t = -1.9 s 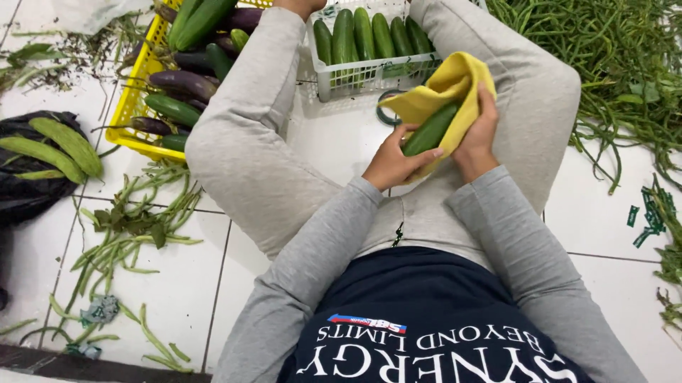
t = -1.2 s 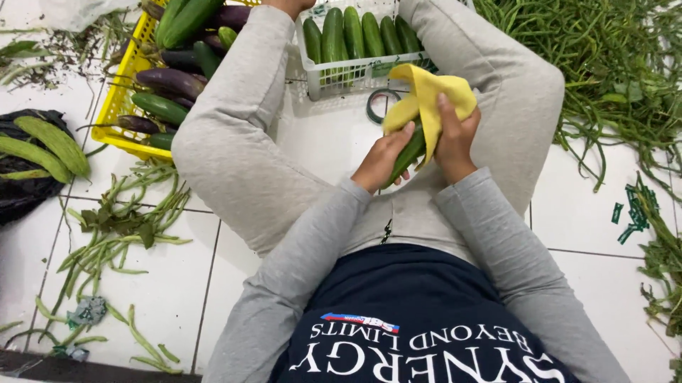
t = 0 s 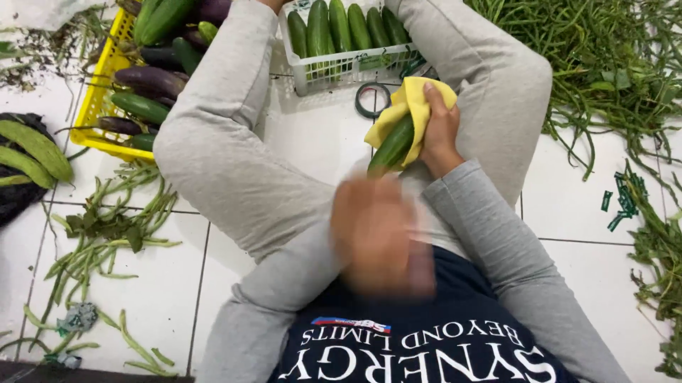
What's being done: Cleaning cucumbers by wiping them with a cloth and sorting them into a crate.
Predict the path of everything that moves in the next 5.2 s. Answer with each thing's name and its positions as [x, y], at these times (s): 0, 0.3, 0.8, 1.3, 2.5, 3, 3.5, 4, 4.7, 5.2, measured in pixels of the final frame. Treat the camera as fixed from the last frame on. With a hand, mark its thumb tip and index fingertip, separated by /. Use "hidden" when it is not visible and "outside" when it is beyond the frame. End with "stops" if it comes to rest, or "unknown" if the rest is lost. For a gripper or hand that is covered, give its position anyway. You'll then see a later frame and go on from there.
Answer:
green cucumber: [393, 145] [401, 142] [397, 144] [404, 148] [399, 147] [410, 142] [378, 150] [393, 146] [369, 145] [391, 150]
yellow cloth: [411, 110] [427, 108] [415, 92] [431, 95] [421, 91] [429, 91] [373, 102] [401, 109] [369, 106] [405, 110]
left hand: [418, 235]/[411, 223] [373, 125]/[371, 117] [394, 120]/[395, 121] [400, 130]/[402, 121] [385, 130]/[400, 118] [409, 147]/[405, 122] [360, 121]/[379, 112] [376, 119]/[403, 114] [356, 116]/[379, 119] [376, 124]/[394, 119]
right hand: [430, 85]/[431, 94] [450, 83]/[447, 91] [414, 91]/[421, 81] [446, 91]/[467, 61] [429, 97]/[442, 59] [451, 91]/[461, 57] [381, 129]/[375, 92] [426, 106]/[425, 73] [372, 136]/[356, 107] [399, 115]/[395, 84]

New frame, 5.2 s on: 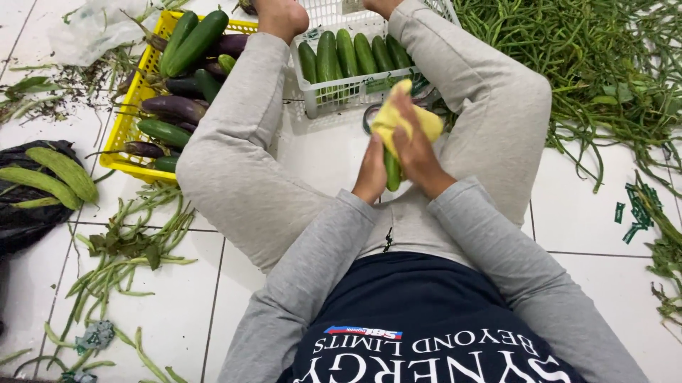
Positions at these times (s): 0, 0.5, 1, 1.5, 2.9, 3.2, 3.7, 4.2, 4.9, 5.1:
green cucumber: [391, 160] [405, 161] [409, 148] [408, 151] [404, 144] [372, 128] [354, 118] [397, 147] [389, 150] [372, 143]
yellow cloth: [403, 121] [416, 116] [411, 128] [411, 126] [409, 122] [407, 132] [382, 151] [405, 157] [396, 150] [382, 152]
left hand: [376, 136]/[394, 131] [415, 144]/[409, 133] [420, 167]/[398, 138] [415, 167]/[403, 145] [391, 136]/[380, 118] [363, 121]/[365, 110] [367, 119]/[356, 108] [399, 138]/[394, 122] [390, 127]/[381, 116] [362, 128]/[367, 115]
right hand: [397, 126]/[392, 99] [422, 110]/[426, 85] [433, 99]/[428, 112] [429, 104]/[425, 113] [430, 99]/[426, 100] [409, 106]/[401, 105] [384, 135]/[374, 108] [434, 117]/[419, 99] [415, 122]/[403, 99] [388, 143]/[366, 117]

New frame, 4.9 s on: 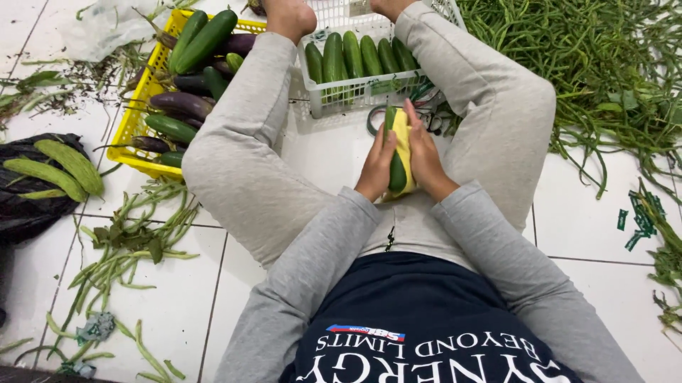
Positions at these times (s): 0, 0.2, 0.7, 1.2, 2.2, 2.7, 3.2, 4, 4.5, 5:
green cucumber: [394, 151] [378, 144] [398, 169] [396, 169] [393, 170] [394, 170] [406, 171] [388, 148] [383, 144] [408, 157]
yellow cloth: [402, 151] [388, 152] [410, 147] [404, 155] [400, 159] [403, 153] [416, 150] [410, 151] [412, 150] [431, 130]
left hand: [396, 128]/[388, 117] [369, 128]/[374, 116] [394, 139]/[401, 124] [390, 137]/[389, 124] [390, 136]/[395, 127] [380, 134]/[398, 127] [412, 153]/[404, 132] [371, 134]/[383, 135] [362, 132]/[376, 128] [397, 147]/[403, 136]
right hand: [421, 123]/[410, 100] [394, 144]/[372, 117] [403, 136]/[419, 96] [396, 137]/[402, 113] [405, 139]/[404, 111] [408, 132]/[409, 106] [424, 124]/[417, 109] [439, 122]/[414, 131] [447, 121]/[418, 128] [461, 116]/[433, 121]

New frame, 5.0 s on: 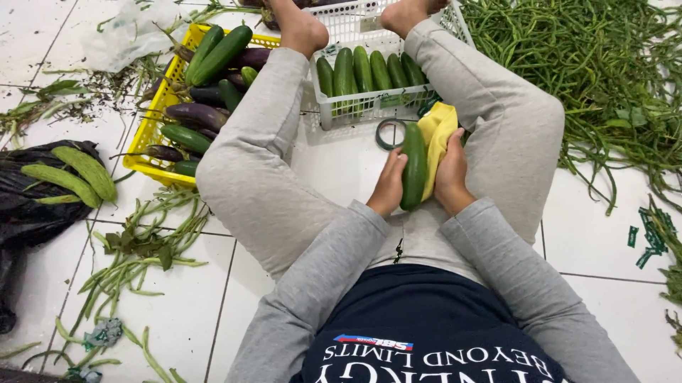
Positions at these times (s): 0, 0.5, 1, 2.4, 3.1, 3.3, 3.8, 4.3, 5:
green cucumber: [413, 166] [410, 145] [398, 146] [377, 148] [406, 177] [386, 158] [393, 169] [422, 170] [412, 165]
yellow cloth: [437, 140] [427, 136] [397, 140] [378, 154] [410, 152] [380, 164] [400, 156] [430, 154] [424, 163]
left hand: [403, 155]/[409, 145] [406, 136]/[406, 130] [397, 149]/[388, 124] [399, 144]/[392, 129] [405, 160]/[412, 150] [405, 161]/[411, 151] [419, 159]/[416, 144] [426, 173]/[434, 160] [420, 188]/[410, 157]
right hand: [466, 127]/[439, 132] [411, 139]/[417, 142] [395, 160]/[401, 125] [397, 171]/[372, 152] [416, 147]/[418, 112] [371, 190]/[376, 141] [397, 153]/[409, 115] [438, 127]/[458, 94] [414, 126]/[423, 123]

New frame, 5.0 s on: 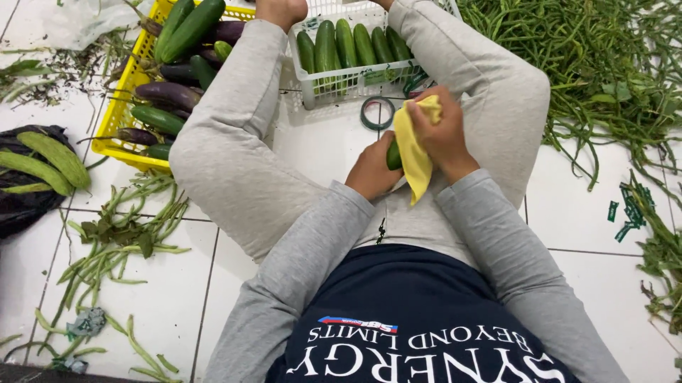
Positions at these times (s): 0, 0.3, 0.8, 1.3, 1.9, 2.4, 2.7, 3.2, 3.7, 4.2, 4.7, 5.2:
green cucumber: [403, 147] [386, 140] [392, 129] [356, 128] [357, 136] [354, 145] [351, 145] [360, 130] [350, 110] [397, 115] [350, 141] [403, 173]
yellow cloth: [415, 144] [399, 140] [413, 124] [374, 156] [382, 152] [375, 158] [371, 157] [381, 155] [373, 129] [405, 136] [430, 137] [400, 133]
left hand: [411, 170]/[400, 138] [392, 162]/[384, 144] [395, 146]/[378, 111] [363, 110]/[349, 112] [355, 123]/[354, 122] [350, 132]/[357, 130] [348, 128]/[346, 129] [351, 120]/[363, 114] [341, 117]/[346, 113] [389, 126]/[389, 118] [325, 133]/[346, 132] [384, 133]/[402, 140]
right hand: [404, 105]/[413, 102] [368, 119]/[368, 115] [422, 83]/[423, 92] [373, 128]/[364, 110] [457, 90]/[457, 83] [522, 98]/[519, 115] [497, 128]/[502, 141] [369, 137]/[362, 103] [370, 117]/[371, 78] [424, 98]/[412, 73] [492, 94]/[474, 86] [408, 127]/[411, 90]

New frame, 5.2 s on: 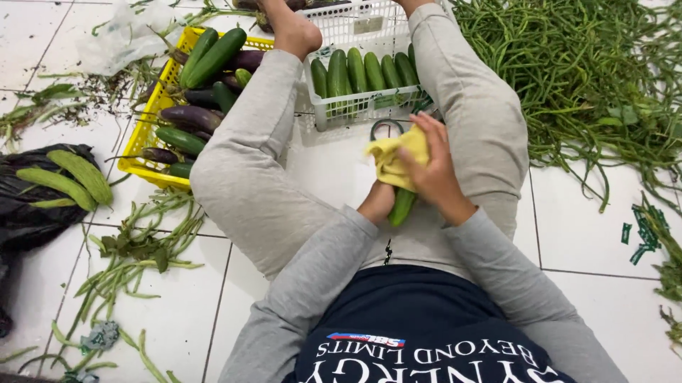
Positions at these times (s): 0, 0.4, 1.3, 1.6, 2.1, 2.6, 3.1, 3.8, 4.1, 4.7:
green cucumber: [403, 194] [421, 212] [384, 167] [375, 160] [380, 144] [403, 140] [326, 54] [329, 65] stops
yellow cloth: [399, 157] [432, 176] [416, 163] [397, 170] [372, 105] [395, 75] [377, 60] [335, 112] [333, 116] [326, 139]
dark green cucumber: [223, 97] [223, 97] [223, 97] [223, 97] [223, 97] [223, 97] [223, 97] [223, 97] [218, 83] [225, 76]
left hand: [385, 155]/[402, 161] [439, 194]/[426, 180] [382, 183]/[381, 170] [371, 168]/[370, 158] [380, 128]/[392, 126] [402, 123]/[407, 112] [333, 58]/[315, 52] [319, 88]/[301, 56] [248, 98]/[209, 86] [248, 96]/[227, 82]
right hand: [406, 152]/[410, 117] [472, 151]/[472, 150] [432, 174]/[440, 151] [400, 183]/[410, 170] [376, 107]/[369, 80] [402, 66]/[412, 55] [397, 60]/[393, 55] [358, 106]/[345, 107] [356, 105]/[344, 112] [339, 152]/[341, 136]

